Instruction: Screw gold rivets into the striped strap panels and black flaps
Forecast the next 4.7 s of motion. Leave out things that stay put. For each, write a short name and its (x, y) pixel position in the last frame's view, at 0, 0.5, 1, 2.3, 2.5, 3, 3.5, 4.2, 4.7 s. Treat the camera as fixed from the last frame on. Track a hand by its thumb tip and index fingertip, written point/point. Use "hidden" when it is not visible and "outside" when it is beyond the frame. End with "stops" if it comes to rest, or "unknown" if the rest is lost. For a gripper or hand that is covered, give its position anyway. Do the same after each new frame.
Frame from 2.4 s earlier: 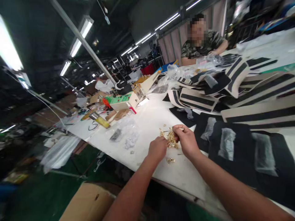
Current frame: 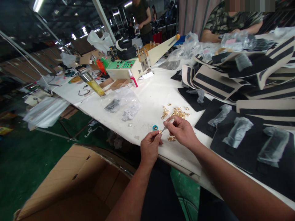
small silver screwdriver: (168, 125) (193, 107) (192, 105) (166, 126) (166, 126) (165, 126) (165, 127) (167, 125) (192, 107)
gold metal clasp: (160, 133) (173, 137) hidden hidden hidden hidden hidden hidden hidden
gold metal clasp: hidden hidden hidden (157, 133) (156, 133) (155, 132) (155, 131) (160, 133) (174, 136)
left hand: (161, 134)/(160, 132) (171, 136)/(172, 136) (174, 125)/(176, 127) (156, 132)/(156, 129) (156, 131)/(153, 131) (155, 131)/(153, 131) (156, 130)/(153, 131) (161, 133)/(157, 133) (173, 136)/(172, 136)
right hand: (164, 122)/(167, 127) (190, 102)/(191, 109) (191, 102)/(190, 109) (163, 123)/(165, 126) (163, 124)/(164, 126) (162, 124)/(164, 125) (162, 124)/(164, 125) (165, 120)/(168, 127) (190, 102)/(189, 109)

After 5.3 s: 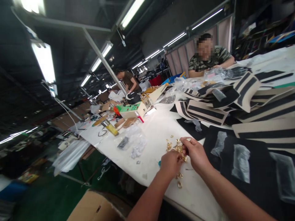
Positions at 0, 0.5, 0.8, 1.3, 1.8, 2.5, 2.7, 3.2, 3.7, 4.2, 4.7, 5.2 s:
small silver screwdriver: (183, 142) (174, 151) (169, 159) (168, 160) (168, 160) (169, 160) (169, 160) (173, 158) (191, 138) (191, 136) (170, 156) (168, 162)
gold metal clasp: hidden (166, 169) (163, 167) (162, 168) (163, 168) (163, 168) (164, 167) (170, 169) (179, 170) hidden hidden hidden
left hand: (184, 160)/(186, 161) (166, 166)/(166, 168) (161, 165)/(164, 165) (160, 166)/(163, 168) (161, 165)/(163, 167) (162, 167)/(163, 166) (166, 169)/(165, 166) (172, 170)/(169, 168) (180, 171)/(179, 169) (189, 158)/(189, 161) (158, 163)/(158, 164) (152, 164)/(153, 168)
right hand: (181, 137)/(183, 143) (172, 148)/(176, 154) (166, 156)/(169, 158) (165, 158)/(168, 159) (166, 158)/(168, 159) (166, 158)/(168, 159) (166, 158)/(169, 159) (170, 153)/(175, 161) (187, 134)/(190, 139) (188, 133)/(190, 138) (167, 156)/(168, 156) (168, 164)/(166, 162)

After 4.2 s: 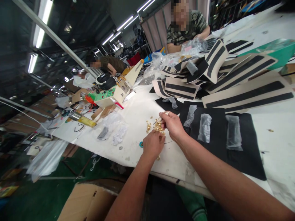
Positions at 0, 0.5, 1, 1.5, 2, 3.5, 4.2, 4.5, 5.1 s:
small silver screwdriver: (163, 116) (145, 139) (146, 144) (143, 142) (142, 141) (159, 120) (162, 116) (160, 119) (143, 145)
gold metal clasp: hidden (134, 149) (129, 152) (131, 151) (136, 150) (150, 151) hidden hidden hidden
gold metal clasp: hidden hidden hidden hidden hidden hidden hidden (160, 137) (143, 152)
left hand: (164, 136)/(164, 139) (133, 148)/(136, 149) (127, 151)/(131, 153) (129, 150)/(133, 152) (135, 152)/(137, 149) (150, 152)/(150, 150) (162, 135)/(164, 134) (159, 139)/(159, 137) (144, 153)/(143, 151)
right hand: (159, 113)/(162, 118) (142, 140)/(144, 139) (145, 146)/(144, 145) (139, 144)/(143, 142) (138, 141)/(142, 139) (155, 119)/(158, 121) (157, 114)/(161, 118) (155, 117)/(158, 120) (139, 144)/(144, 145)

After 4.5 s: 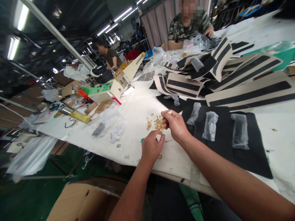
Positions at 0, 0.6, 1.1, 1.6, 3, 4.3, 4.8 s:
small silver screwdriver: (165, 115) (146, 142) (146, 143) (147, 142) (167, 115) (150, 133) (146, 139)
gold metal clasp: (163, 134) (145, 149) (145, 150) (145, 149) hidden hidden hidden
left hand: (162, 136)/(162, 134) (146, 151)/(145, 148) (146, 151)/(143, 146) (146, 151)/(141, 145) (156, 138)/(157, 134) (140, 147)/(142, 146) (140, 148)/(141, 147)
right hand: (161, 113)/(164, 116) (142, 141)/(147, 143) (142, 142)/(147, 143) (143, 141)/(147, 143) (161, 111)/(165, 117) (146, 129)/(152, 134) (141, 136)/(147, 139)

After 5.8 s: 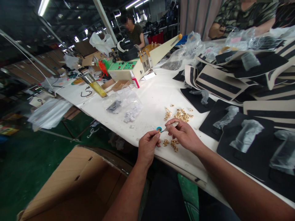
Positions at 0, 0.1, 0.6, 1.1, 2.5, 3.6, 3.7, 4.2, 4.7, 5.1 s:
small silver screwdriver: (169, 128) (171, 127) (196, 109) (202, 106) (170, 130) (168, 128) (167, 130) (168, 129) (194, 110) (199, 107)
gold metal clasp: (159, 133) (161, 135) (171, 139) hidden hidden hidden hidden hidden hidden hidden
gold metal clasp: hidden hidden hidden hidden (158, 137) (159, 135) (159, 137) (160, 138) (172, 141) hidden
left hand: (160, 134)/(159, 133) (163, 135)/(161, 134) (170, 140)/(171, 138) (169, 123)/(168, 119) (159, 139)/(158, 138) (160, 138)/(159, 137) (159, 138)/(159, 138) (161, 139)/(160, 140) (171, 142)/(170, 141) (168, 119)/(170, 116)
right hand: (166, 125)/(167, 127) (168, 122)/(171, 131) (193, 104)/(193, 111) (200, 100)/(197, 109) (167, 126)/(168, 131) (165, 127)/(166, 130) (164, 127)/(166, 132) (165, 126)/(171, 133) (194, 103)/(190, 113) (200, 99)/(195, 109)

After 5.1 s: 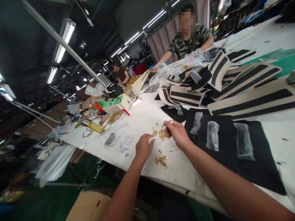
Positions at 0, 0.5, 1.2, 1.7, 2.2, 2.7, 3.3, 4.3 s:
small silver screwdriver: (166, 126) (162, 128) (150, 150) (150, 150) (150, 151) (150, 150) (151, 150) (149, 147)
gold metal clasp: hidden (154, 133) (139, 151) (142, 151) (142, 152) (142, 153) (143, 153) (145, 152)
left hand: (153, 140)/(155, 137) (153, 134)/(154, 134) (138, 152)/(141, 151) (141, 153)/(143, 151) (142, 154)/(143, 153) stops
right hand: (163, 121)/(166, 127) (159, 126)/(161, 131) (150, 152)/(148, 151) (150, 152)/(148, 151) (148, 153)/(149, 153) (149, 151)/(149, 151) (149, 151)/(149, 151) (146, 149)/(150, 146)

